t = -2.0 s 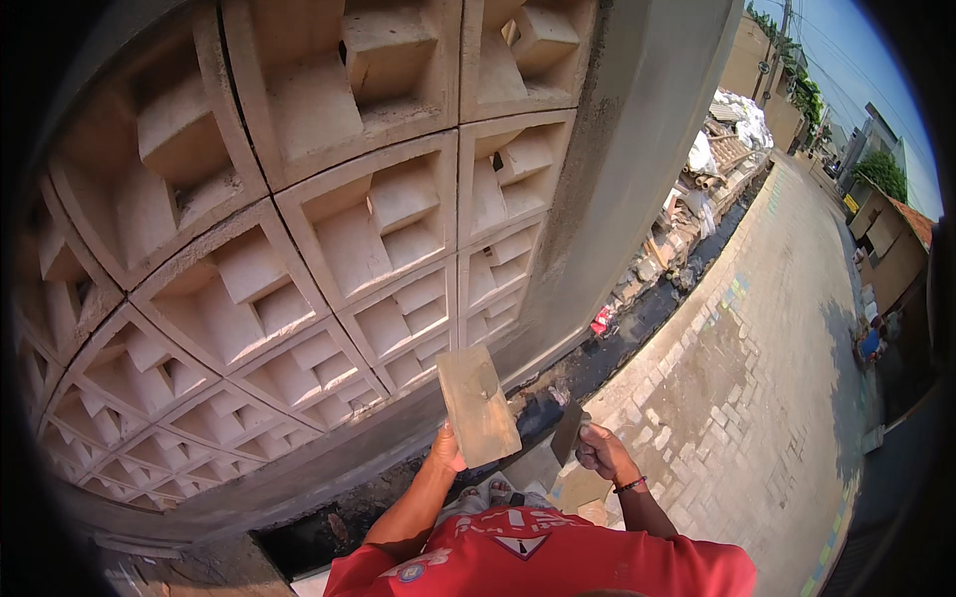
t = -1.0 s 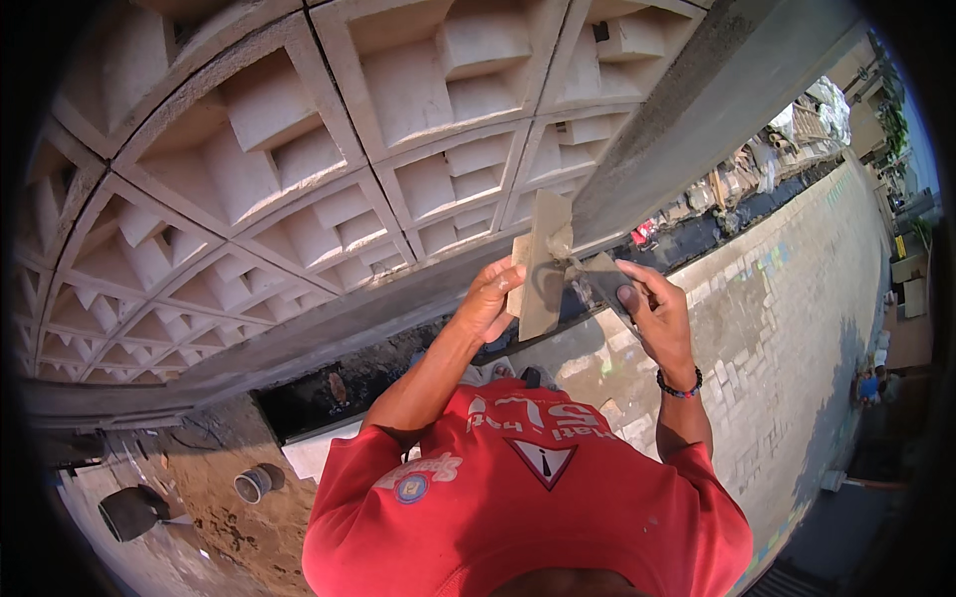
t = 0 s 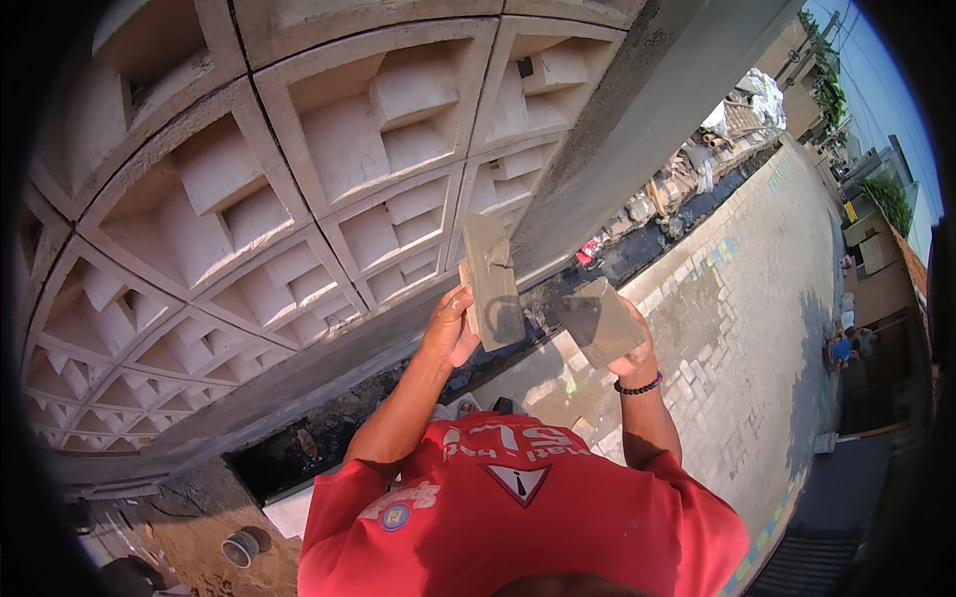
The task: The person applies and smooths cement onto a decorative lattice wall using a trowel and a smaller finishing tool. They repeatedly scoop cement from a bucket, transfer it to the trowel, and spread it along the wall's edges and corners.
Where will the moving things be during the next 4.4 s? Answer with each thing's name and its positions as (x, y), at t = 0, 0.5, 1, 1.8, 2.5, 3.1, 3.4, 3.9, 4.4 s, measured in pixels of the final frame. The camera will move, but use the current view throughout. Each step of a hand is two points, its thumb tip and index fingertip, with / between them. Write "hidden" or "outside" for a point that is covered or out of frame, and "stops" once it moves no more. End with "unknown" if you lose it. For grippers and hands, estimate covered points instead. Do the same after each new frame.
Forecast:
large rectangular plastering trowel: (491, 282) (482, 297) (464, 299) (463, 302) (477, 309) stops
small finishing trowel: (600, 321) (701, 60) outside (702, 8) (661, 25) outside outside (644, 48) outside
left hand: (470, 292)/(487, 278) (462, 309)/(479, 299) (444, 312)/(461, 299) (445, 312)/(464, 300) (455, 318)/(475, 305) stops
right hand: (625, 309)/(593, 284) (709, 78)/(714, 58) outside (730, 41)/(725, 3) (685, 44)/(668, 13) outside outside (676, 56)/(657, 29) outside

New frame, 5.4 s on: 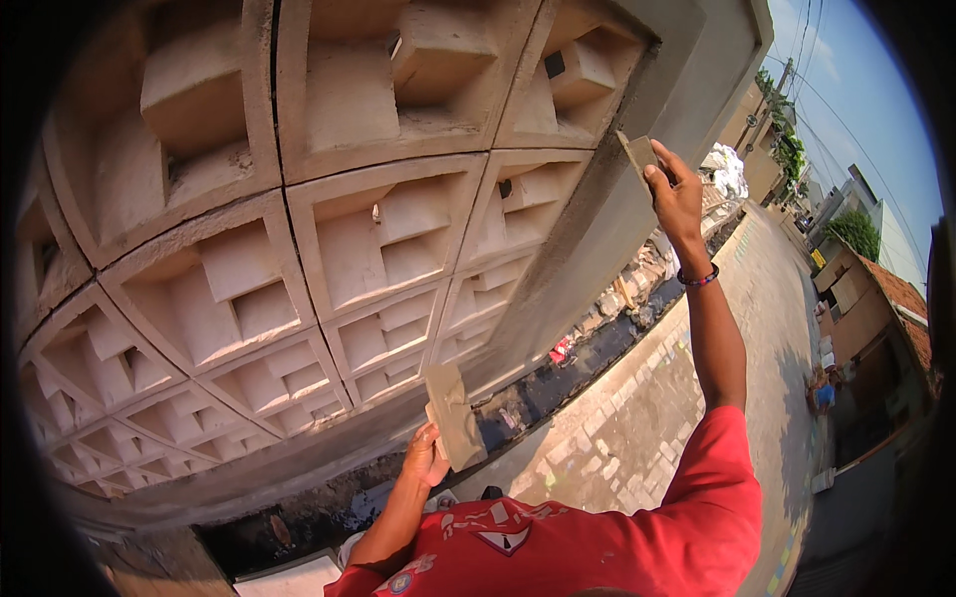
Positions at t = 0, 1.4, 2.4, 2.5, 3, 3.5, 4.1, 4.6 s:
small finishing trowel: (639, 160) (607, 155) (593, 182) (620, 122) (614, 138) (636, 91) (631, 113) (657, 133)
right hand: (651, 164)/(656, 139) (623, 175)/(612, 150) (617, 187)/(603, 162) (651, 138)/(631, 108) (629, 151)/(618, 127) (666, 105)/(648, 76) (652, 127)/(635, 103) (670, 142)/(674, 110)

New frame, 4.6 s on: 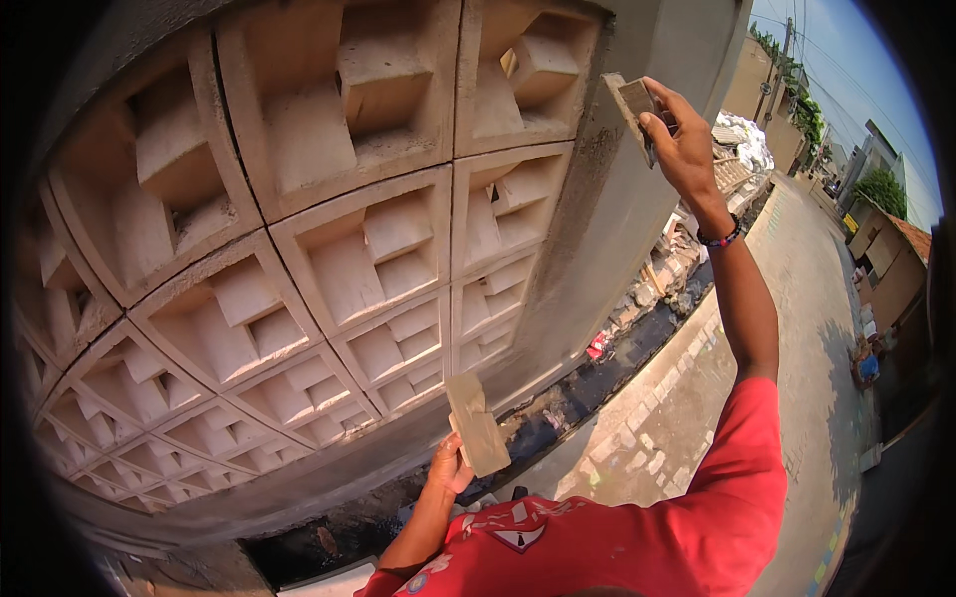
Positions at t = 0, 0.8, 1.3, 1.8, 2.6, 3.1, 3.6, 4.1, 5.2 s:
large rectangular plastering trowel: (476, 424) (472, 421) (472, 420) (467, 421) (470, 419) (470, 416) (466, 416) (472, 404) (440, 412)
small finishing trowel: (633, 112) (626, 202) (601, 120) (641, 204) (628, 208) (607, 186) (614, 128) (611, 205) (528, 398)
left hand: (458, 437)/(473, 424) (455, 430)/(469, 420) (452, 432)/(469, 420) (445, 432)/(465, 419) (451, 429)/(466, 418) (451, 428)/(465, 415) (448, 427)/(462, 416) (454, 420)/(469, 407) (406, 404)/(435, 392)
right hand: (648, 118)/(646, 85) (651, 209)/(624, 181) (621, 143)/(617, 115) (657, 207)/(654, 185) (639, 229)/(632, 212) (619, 197)/(629, 189) (636, 152)/(637, 127) (635, 223)/(630, 196) (552, 389)/(531, 389)

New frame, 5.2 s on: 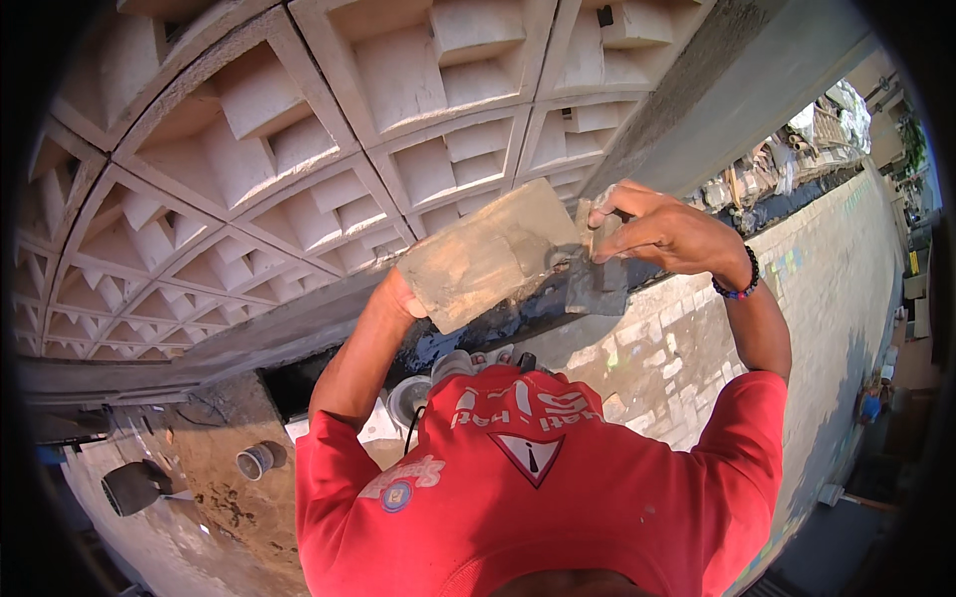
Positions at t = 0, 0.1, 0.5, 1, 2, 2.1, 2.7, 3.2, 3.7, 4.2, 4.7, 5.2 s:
large rectangular plastering trowel: (488, 255) (485, 260) (482, 288) (480, 299) (483, 315) (490, 320) (475, 265) (503, 250) (529, 248) (551, 251) (563, 237) (568, 234)
small finishing trowel: (599, 266) (596, 269) (586, 296) (584, 306) (588, 287) (587, 270) (622, 218) (598, 239) (615, 241) (642, 253) (631, 256) (629, 268)
left hand: (449, 238)/(487, 230) (444, 244)/(476, 236) (454, 255)/(479, 247) (458, 268)/(484, 259) (464, 288)/(485, 276) (471, 294)/(493, 282) (446, 246)/(479, 242) (480, 239)/(515, 228) (506, 237)/(535, 232) (532, 246)/(556, 235) (546, 236)/(561, 222) (555, 233)/(565, 219)
right hand: (628, 263)/(606, 257) (623, 270)/(603, 265) (607, 288)/(587, 288) (601, 294)/(580, 291) (607, 272)/(589, 258) (615, 259)/(597, 243) (652, 231)/(652, 206) (618, 254)/(601, 226) (627, 263)/(633, 231) (661, 259)/(659, 237) (652, 262)/(645, 240) (649, 269)/(642, 253)

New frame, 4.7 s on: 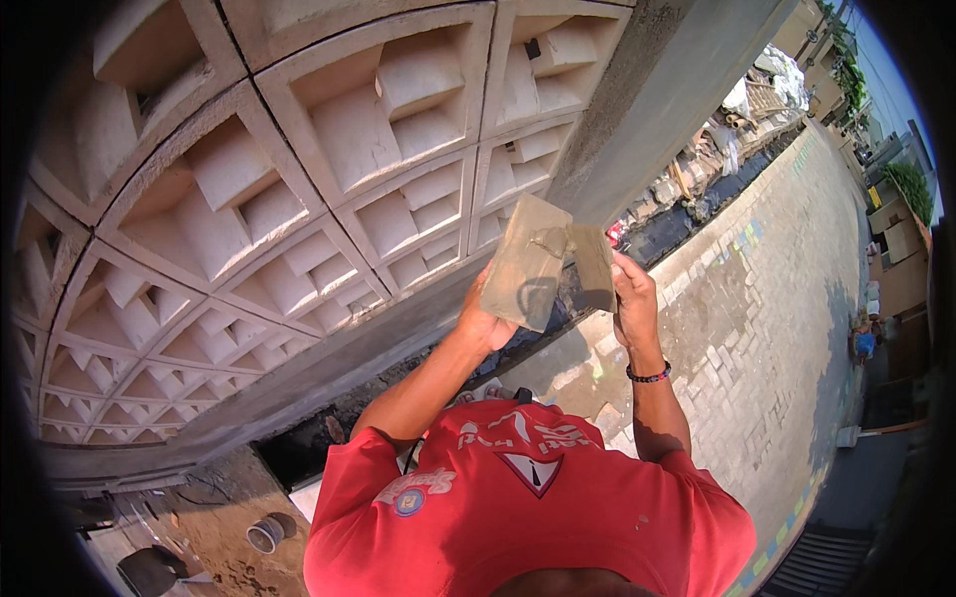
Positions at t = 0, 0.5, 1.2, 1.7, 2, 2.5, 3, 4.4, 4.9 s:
large rectangular plastering trowel: (526, 263) (530, 259) (535, 254) (536, 245) (524, 242) (497, 260) (494, 265) (493, 268) (503, 270)
small finishing trowel: (593, 267) (593, 279) (567, 309) (612, 269) (685, 146) outside outside outside outside
left hand: (510, 265)/(522, 249) (518, 261)/(525, 246) (519, 250)/(524, 244) (522, 242)/(528, 231) (508, 242)/(516, 230) (483, 262)/(491, 249) (480, 267)/(486, 254) (479, 267)/(488, 257) (489, 270)/(498, 261)
right hand: (613, 267)/(602, 249) (612, 275)/(603, 262) (592, 300)/(573, 291) (624, 282)/(601, 267) (693, 169)/(682, 137) outside outside outside outside

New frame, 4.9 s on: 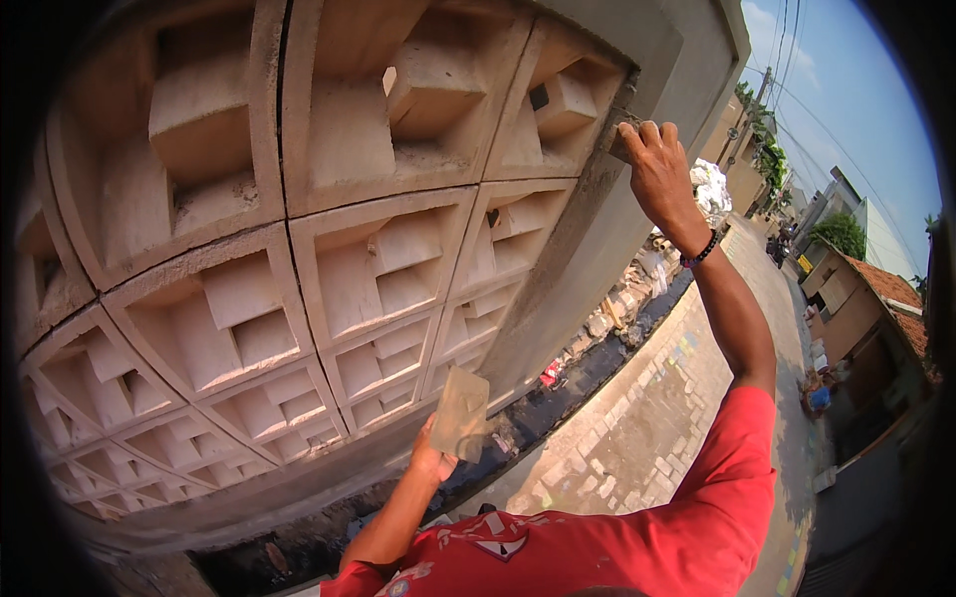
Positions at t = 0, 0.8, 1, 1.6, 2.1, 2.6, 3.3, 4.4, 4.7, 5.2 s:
large rectangular plastering trowel: (459, 413) (458, 423) (454, 425) (454, 426) (451, 432) (450, 434) (454, 432) stops
small finishing trowel: (621, 137) (599, 191) (622, 140) (625, 112) (637, 135) (619, 179) (632, 160) (620, 125) (594, 188) (606, 146)
left hand: (446, 414)/(453, 405) (446, 422)/(454, 414) (441, 424)/(450, 416) (443, 424)/(451, 415) (441, 430)/(449, 422) (436, 433)/(444, 424) (441, 432)/(449, 425) (450, 430)/(460, 421) stops
right hand: (640, 152)/(627, 129) (627, 195)/(608, 174) (655, 154)/(639, 125) (656, 125)/(635, 95) (660, 146)/(659, 119) (638, 183)/(639, 159) (653, 178)/(651, 154) (648, 135)/(635, 110) (609, 201)/(600, 184) (633, 158)/(619, 130)

